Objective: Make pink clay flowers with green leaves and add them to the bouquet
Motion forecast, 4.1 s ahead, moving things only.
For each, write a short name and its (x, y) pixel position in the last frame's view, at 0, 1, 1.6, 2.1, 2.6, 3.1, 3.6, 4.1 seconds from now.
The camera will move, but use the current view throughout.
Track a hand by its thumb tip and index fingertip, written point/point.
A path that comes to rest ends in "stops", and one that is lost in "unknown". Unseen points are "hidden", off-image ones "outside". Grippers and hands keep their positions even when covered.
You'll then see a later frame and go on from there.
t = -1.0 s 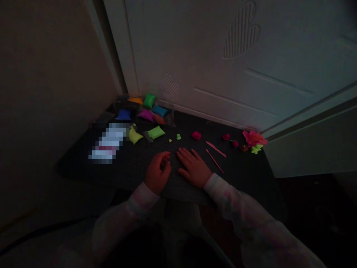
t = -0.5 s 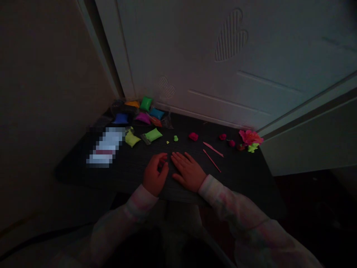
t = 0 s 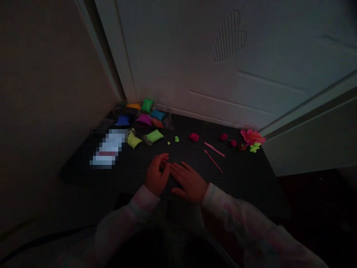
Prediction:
pink plastic clay knife: (215, 150) (215, 147) (200, 175) (193, 179) stops
left hand: (167, 163)/(168, 155) (183, 178)/(185, 173) (180, 176)/(181, 173) (181, 177)/(180, 174) (181, 177)/(180, 174) (177, 176)/(186, 169) (182, 176)/(183, 165) (182, 176)/(181, 170)
right hand: (171, 189)/(167, 167) (212, 151)/(214, 147) (205, 178)/(202, 175) (194, 183)/(192, 185) (193, 183)/(192, 184) (192, 183)/(192, 187) stops

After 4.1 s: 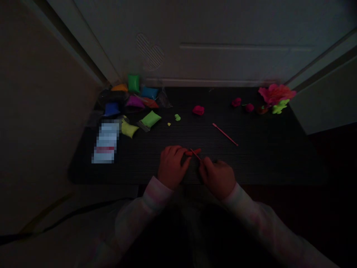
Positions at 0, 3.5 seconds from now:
pink plastic clay knife: (201, 160) (213, 156)
left hand: (189, 158)/(188, 152) (163, 145)/(179, 131)
right hand: (202, 163)/(203, 168) (153, 263)/(131, 198)

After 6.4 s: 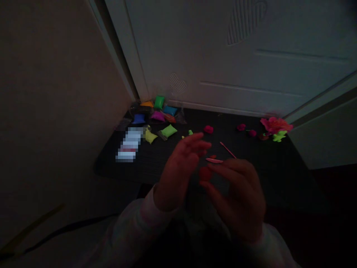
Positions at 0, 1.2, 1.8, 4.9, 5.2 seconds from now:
orange-red clay piece: (205, 174) (218, 181) (193, 173) hidden hidden
left hand: (187, 150)/(202, 136) (219, 190)/(225, 181) (177, 137)/(209, 133) (171, 146)/(201, 125) (185, 160)/(207, 134)
right hand: (203, 182)/(207, 170) (222, 188)/(224, 176) (198, 175)/(192, 169) (235, 135)/(217, 129) unknown

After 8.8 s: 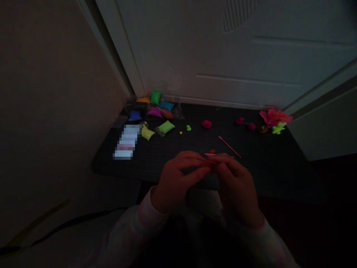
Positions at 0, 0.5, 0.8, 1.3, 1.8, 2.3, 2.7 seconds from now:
orange-red clay piece: (211, 165) (187, 168) (194, 173) (192, 171) (189, 169) (189, 170) (185, 169)
left hand: (209, 171)/(213, 167) (173, 139)/(198, 133) (174, 137)/(202, 125) (177, 149)/(216, 122) (161, 132)/(187, 114) (167, 130)/(191, 117) (171, 131)/(195, 118)
right hand: (214, 165)/(209, 162) (187, 168)/(186, 166) (235, 142)/(223, 132) (274, 156)/(230, 124) (202, 163)/(196, 152) (192, 168)/(190, 167) (216, 143)/(202, 136)

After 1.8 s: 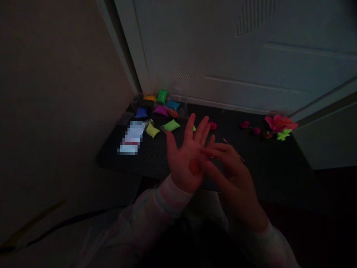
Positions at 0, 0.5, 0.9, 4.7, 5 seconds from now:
left hand: (170, 129)/(194, 113) (174, 127)/(198, 116) (178, 128)/(203, 117) (193, 129)/(199, 116) (180, 129)/(200, 120)
right hand: (208, 162)/(203, 150) (198, 166)/(196, 164) (224, 143)/(210, 134) (223, 119)/(203, 108) (249, 122)/(224, 113)

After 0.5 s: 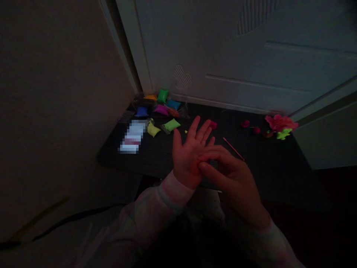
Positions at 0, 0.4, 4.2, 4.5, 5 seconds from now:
orange-red clay piece: (196, 166) (191, 166) hidden (193, 162) (191, 158)
left hand: (175, 126)/(199, 116) (179, 128)/(203, 117) (194, 128)/(199, 115) (181, 128)/(201, 120) (175, 127)/(190, 122)
right hand: (199, 165)/(197, 162) (225, 142)/(211, 133) (224, 118)/(204, 108) (250, 122)/(224, 112) (191, 160)/(190, 159)

